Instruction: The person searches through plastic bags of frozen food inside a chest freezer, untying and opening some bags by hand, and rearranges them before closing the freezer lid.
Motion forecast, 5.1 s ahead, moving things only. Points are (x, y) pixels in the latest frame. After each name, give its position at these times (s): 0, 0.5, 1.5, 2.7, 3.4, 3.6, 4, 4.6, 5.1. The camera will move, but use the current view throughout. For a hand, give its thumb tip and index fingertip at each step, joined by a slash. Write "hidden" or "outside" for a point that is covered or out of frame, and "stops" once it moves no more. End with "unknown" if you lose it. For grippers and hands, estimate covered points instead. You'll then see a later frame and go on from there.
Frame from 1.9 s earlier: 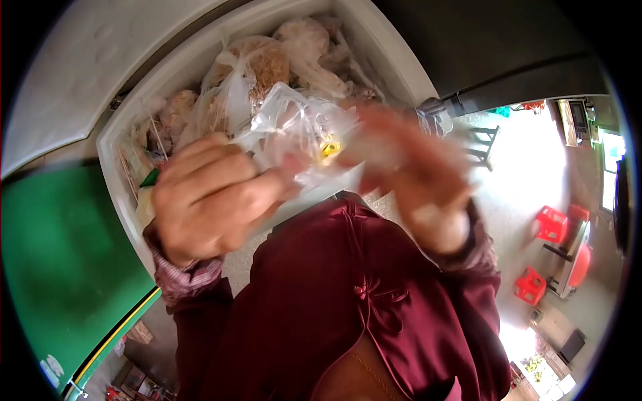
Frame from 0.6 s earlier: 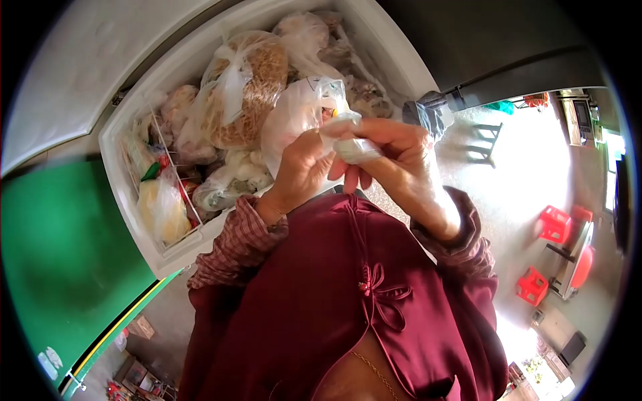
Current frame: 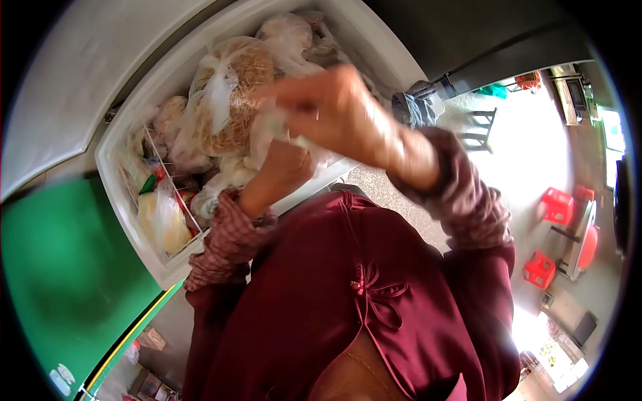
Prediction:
clear bag of pink meat with yellow label: (286, 135) (307, 121) (310, 131) (303, 128) (332, 108) (343, 79) (384, 33) (373, 14) (345, 25)
left hand: (318, 155)/(317, 153) (315, 113)/(324, 128) (300, 123)/(306, 103) (296, 190)/(294, 189) (301, 67)/(288, 98) outside/(283, 29) outside outside (321, 14)/(323, 10)
right hand: (284, 108)/(261, 91) (323, 109)/(318, 81) (318, 111)/(320, 126) (329, 75)/(331, 74) (401, 164)/(399, 156) (411, 168)/(406, 164) (401, 98)/(390, 100) (354, 88)/(347, 78) (360, 65)/(358, 70)

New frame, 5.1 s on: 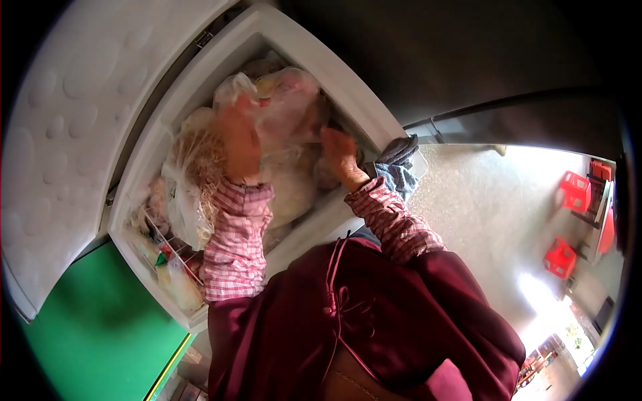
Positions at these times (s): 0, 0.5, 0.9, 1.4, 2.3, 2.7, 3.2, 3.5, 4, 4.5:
clear bag of pink meat with yellow label: (284, 105) (287, 95) (291, 91) (280, 94) (282, 98) (279, 104) stops
large clear bag of brown noodle-like strips: (198, 178) (198, 178) (198, 178) (198, 178) (198, 178) (211, 185) (212, 178) (224, 192) (322, 175) (311, 167)
left hand: (247, 109)/(249, 101) (280, 104)/(274, 87) (288, 82)/(274, 73) (321, 93)/(304, 76) (302, 135)/(302, 116) (198, 168)/(171, 150) (179, 190)/(181, 186) (181, 211)/(181, 201) (313, 163)/(314, 164) (358, 209)/(359, 194)
right hand: (322, 132)/(324, 134) (314, 140)/(322, 141) (311, 137)/(319, 135) (318, 137)/(321, 129) (366, 243)/(359, 237) (376, 262)/(371, 255) (380, 264)/(377, 256) (380, 270)/(377, 264) (391, 272)/(388, 267) (392, 247)/(389, 240)

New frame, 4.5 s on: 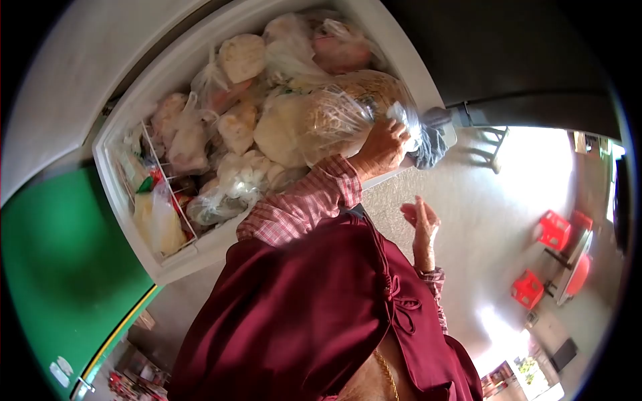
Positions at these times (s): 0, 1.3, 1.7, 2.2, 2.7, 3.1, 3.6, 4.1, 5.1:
large clear bag of brown noodle-like strips: (351, 112) (345, 111) (344, 112) (335, 101) (359, 80) (357, 85) (352, 83) (336, 91) (437, 200)
left hand: (403, 151)/(408, 137) (309, 120)/(305, 117) (305, 120)/(302, 110) (264, 88)/(274, 90) (261, 117)/(264, 122) (232, 144)/(233, 146) (236, 131)/(221, 126) (234, 123)/(230, 124) (211, 128)/(224, 123)
right hand: (422, 201)/(415, 197) (365, 118)/(380, 104) (385, 107)/(385, 104) (398, 98)/(388, 79) (407, 95)/(407, 91) (398, 111)/(405, 98) (394, 89)/(392, 76) (387, 83)/(380, 69) (503, 241)/(507, 224)

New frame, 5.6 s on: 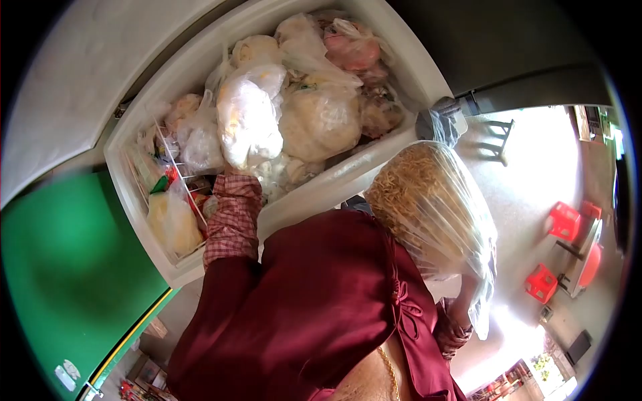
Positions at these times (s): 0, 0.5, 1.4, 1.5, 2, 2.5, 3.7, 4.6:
large clear bag of brown noodle-like strips: (429, 209) (418, 197) (410, 185) (410, 185) (408, 185) (409, 185) (414, 182) (413, 181)
clear bag of white and yellowish pieces: (250, 115) (218, 124) (235, 125) (233, 133) (303, 94) (334, 97) (378, 70) (397, 87)
left hand: (233, 118)/(246, 105) (193, 136)/(195, 123) (226, 137)/(221, 120) (216, 139)/(224, 117) (299, 134)/(289, 101) (301, 120)/(293, 116) (370, 68)/(369, 65) (409, 92)/(407, 77)
right hand: (484, 253)/(488, 239) (470, 238)/(473, 228) (451, 228)/(459, 213) (449, 229)/(454, 211) (462, 219)/(460, 208) (458, 228)/(456, 214) (459, 232)/(455, 218) (447, 210)/(445, 204)

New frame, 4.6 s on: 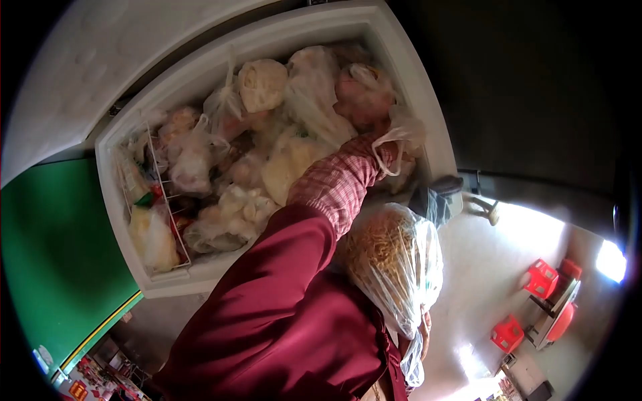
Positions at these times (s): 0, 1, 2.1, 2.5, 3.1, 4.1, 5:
large clear bag of brown noodle-like strips: (391, 261) (393, 260) (391, 262) (392, 262) (392, 265) (392, 286) (393, 284)
clear bag of white and yellowish pieces: (401, 152) (394, 161) (362, 126) stops
round wrapped cream-colored food: (263, 84) (263, 84) (261, 82) (262, 81) (339, 171) (373, 187) (365, 184)
left hand: (413, 159)/(415, 142) (400, 143)/(405, 125) (258, 93)/(266, 91) (279, 98)/(265, 80) (327, 189)/(327, 168) (362, 202)/(357, 169) (361, 187)/(359, 168)
right hand: (416, 295)/(416, 289) (418, 312)/(417, 305) (416, 285)/(415, 277) (416, 293)/(415, 284) (415, 307)/(416, 298) (408, 330)/(410, 320) (408, 330)/(418, 319)

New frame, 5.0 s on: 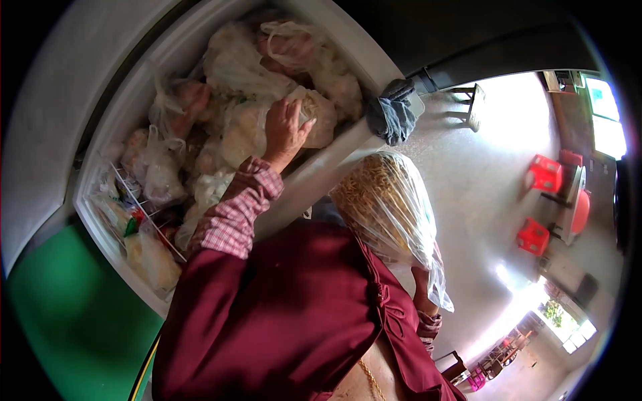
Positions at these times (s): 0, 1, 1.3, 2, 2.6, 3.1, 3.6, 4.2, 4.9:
large clear bag of brown noodle-like strips: (385, 206) (332, 152) (217, 166) (193, 134) (188, 130) (189, 132) (192, 132) (204, 121) (212, 124)
left hand: (310, 121)/(299, 104) (203, 190)/(201, 184) (176, 199)/(195, 181) (166, 174)/(174, 174) (170, 158)/(166, 161) (174, 156)/(166, 164) (179, 160)/(172, 166) (193, 93)/(178, 85) (195, 88)/(189, 86)
right hand: (421, 248)/(427, 233) (421, 172)/(400, 151) (217, 154)/(194, 138) (199, 85)/(200, 78) (193, 86)/(193, 82) (195, 86)/(193, 82) (199, 87)/(198, 81) (200, 85)/(199, 80) (341, 127)/(342, 111)

